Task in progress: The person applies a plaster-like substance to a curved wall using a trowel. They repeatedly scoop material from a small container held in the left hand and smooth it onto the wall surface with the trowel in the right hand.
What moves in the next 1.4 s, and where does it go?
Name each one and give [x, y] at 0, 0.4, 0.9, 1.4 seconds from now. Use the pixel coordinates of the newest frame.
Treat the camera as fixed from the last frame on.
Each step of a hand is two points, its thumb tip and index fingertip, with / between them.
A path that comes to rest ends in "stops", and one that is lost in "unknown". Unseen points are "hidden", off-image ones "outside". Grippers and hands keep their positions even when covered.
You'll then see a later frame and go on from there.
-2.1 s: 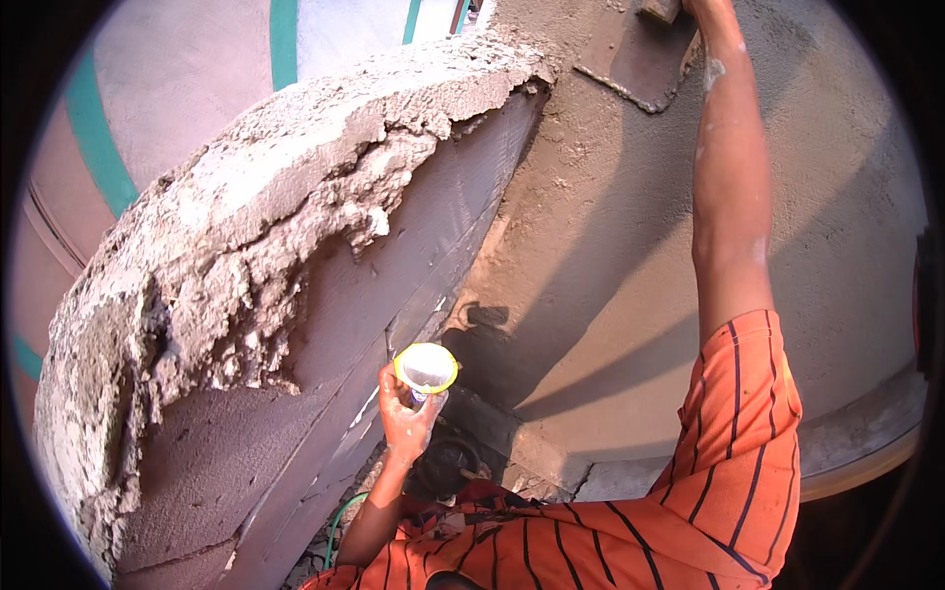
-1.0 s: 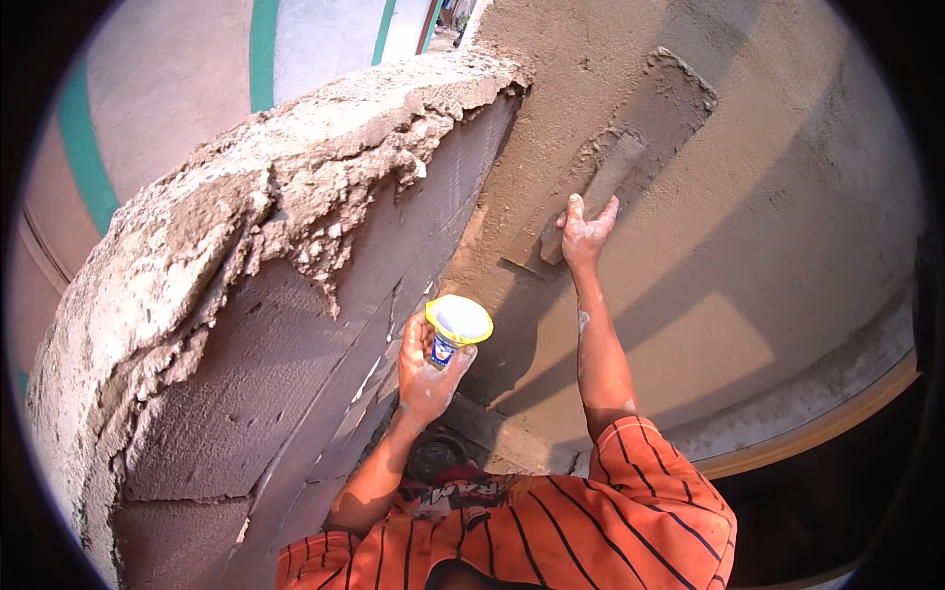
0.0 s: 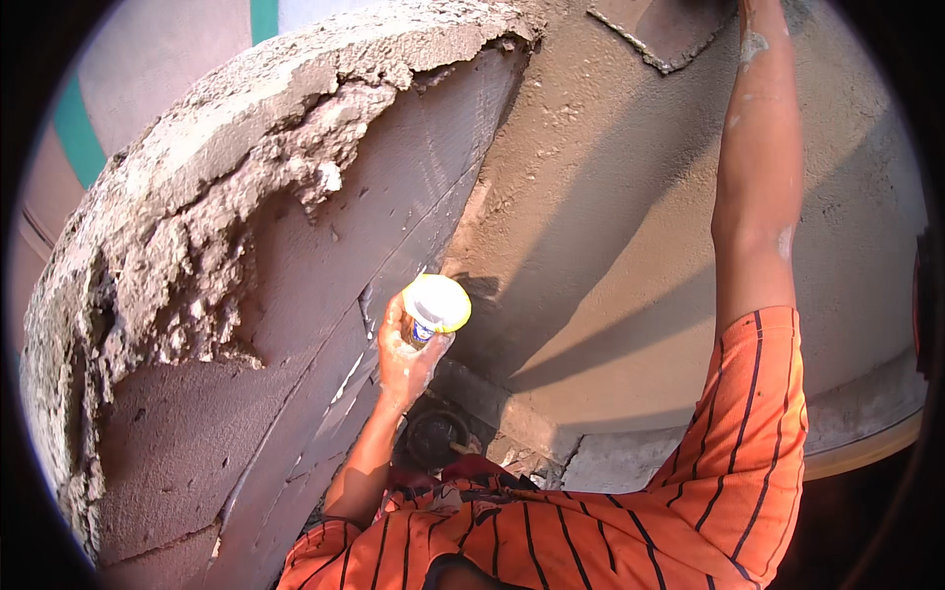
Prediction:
long rectangular plastering trowel: [682, 15] [554, 125] [548, 134] [576, 90]
small plastic cup with yellow rim: [434, 310] [392, 380] [398, 405] [410, 411]
left hand: [449, 331]/[424, 288] [407, 402]/[384, 362] [410, 425]/[391, 388] [423, 433]/[404, 395]

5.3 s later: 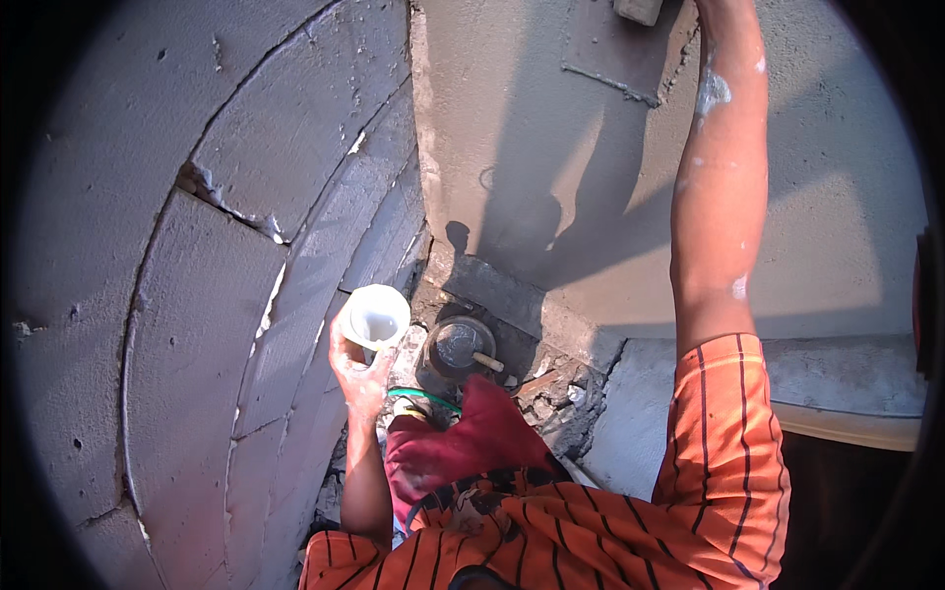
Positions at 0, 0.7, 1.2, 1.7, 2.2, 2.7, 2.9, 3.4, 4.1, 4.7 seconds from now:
long rectangular plastering trowel: [638, 21] [497, 195] [596, 224] [588, 203] [566, 130] [488, 201] [474, 174] [472, 214] [481, 157] [570, 156]
small plastic cup with yellow rim: [374, 322] [392, 277] [418, 207] [423, 180] [437, 341] [444, 345] [434, 344] [439, 345] [436, 350] [429, 344]
left hand: [394, 343]/[357, 303] [399, 289]/[385, 264] [415, 208]/[429, 194] [444, 194]/[426, 154] [439, 348]/[428, 337] [446, 354]/[434, 340] [436, 352]/[421, 341] [444, 354]/[429, 341] [439, 356]/[424, 344] [432, 350]/[416, 338]

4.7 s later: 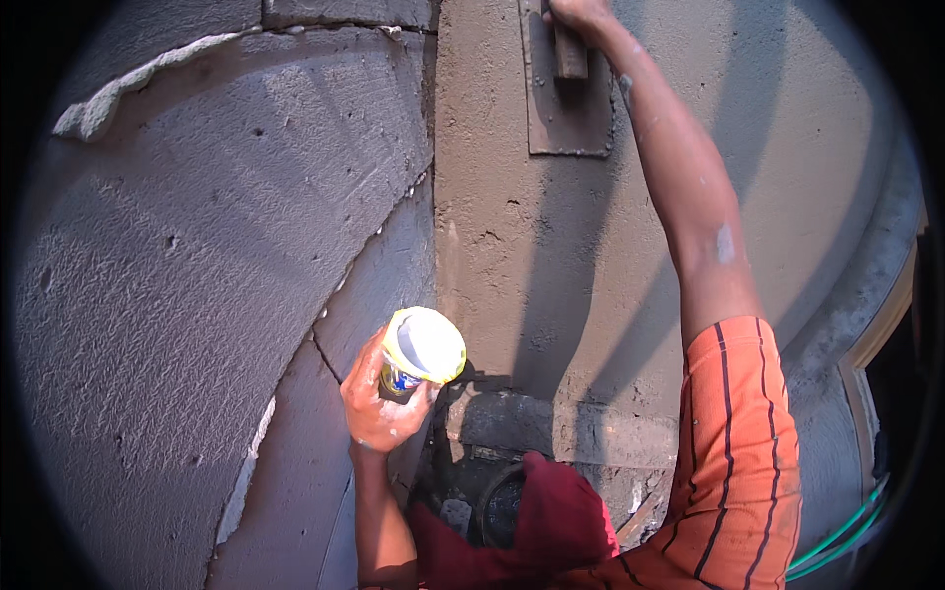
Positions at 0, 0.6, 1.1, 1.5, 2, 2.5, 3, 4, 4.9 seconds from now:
long rectangular plastering trowel: [569, 41] [515, 208] [505, 56] [536, 147] [645, 120] [648, 150] [676, 205] hidden [753, 284]
small plastic cup with yellow rim: [419, 353] [440, 338] [434, 359] [430, 346] [407, 364] [397, 343] [395, 380] [422, 467] [433, 477]
left hand: [426, 378]/[393, 326] [453, 367]/[421, 317] [435, 389]/[404, 332] [443, 370]/[405, 316] [420, 389]/[385, 337] [410, 372]/[379, 326] [412, 401]/[384, 368] [431, 485]/[421, 462] [437, 493]/[433, 470]
right hand: outside [501, 237]/[529, 224] [473, 36]/[509, 36] [525, 169]/[555, 158] [616, 124]/[642, 108] [641, 171]/[663, 162] [664, 167]/[670, 173] unknown

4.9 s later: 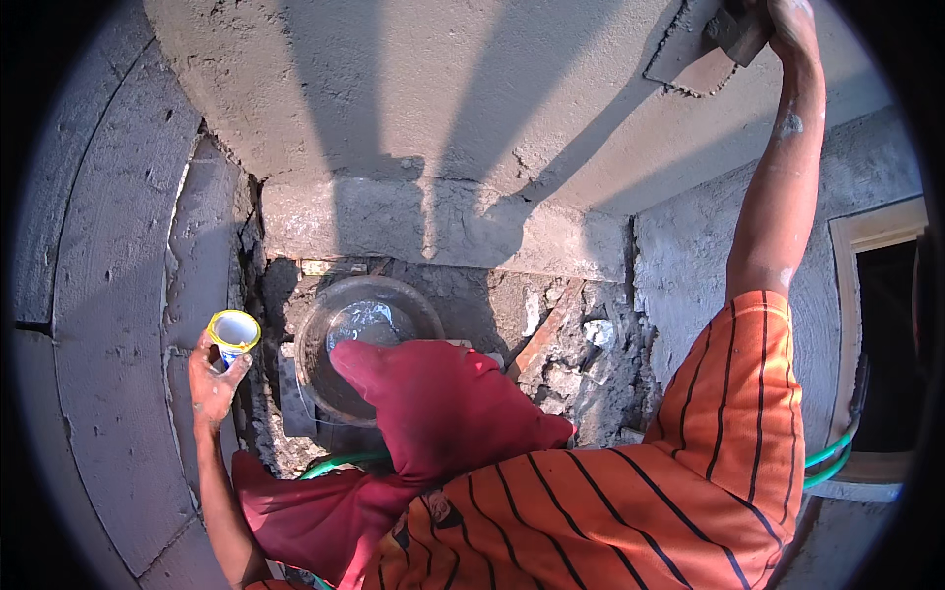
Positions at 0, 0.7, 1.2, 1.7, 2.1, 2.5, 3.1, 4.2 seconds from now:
long rectangular plastering trowel: [721, 27] [623, 127] [612, 124] [600, 122] [522, 116] [429, 120] [455, 162] [535, 107]
small plastic cup with yellow rim: [232, 336] [237, 342] [231, 336] [236, 333] [240, 323] [239, 318] [226, 362] [216, 398]
left hand: [242, 358]/[229, 327] [248, 363]/[234, 333] [243, 360]/[228, 330] [247, 356]/[233, 327] [250, 341]/[236, 315] [248, 342]/[232, 315] [241, 392]/[217, 361] [230, 427]/[199, 397]

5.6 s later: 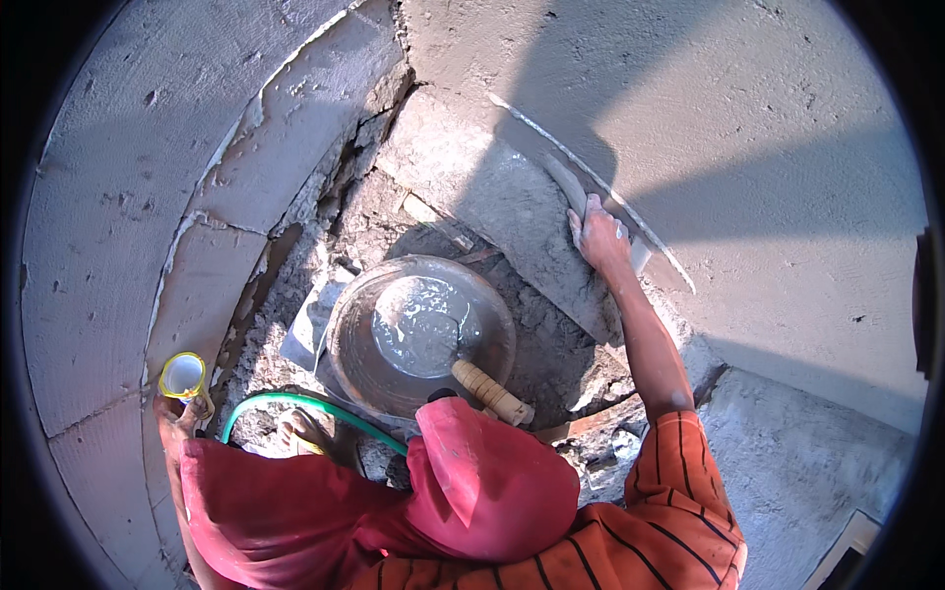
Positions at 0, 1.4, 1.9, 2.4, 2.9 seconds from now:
small plastic cup with yellow rim: [182, 379] [188, 478] [258, 425] [251, 429] [249, 439]
left hand: [196, 408]/[183, 389] [207, 482]/[185, 468] [280, 423]/[255, 408] [263, 439]/[226, 437] [369, 366]/[360, 335]
right hand: [575, 214]/[595, 207] [573, 229]/[592, 209] [549, 322]/[555, 306] [541, 285]/[545, 267] [464, 343]/[467, 327]

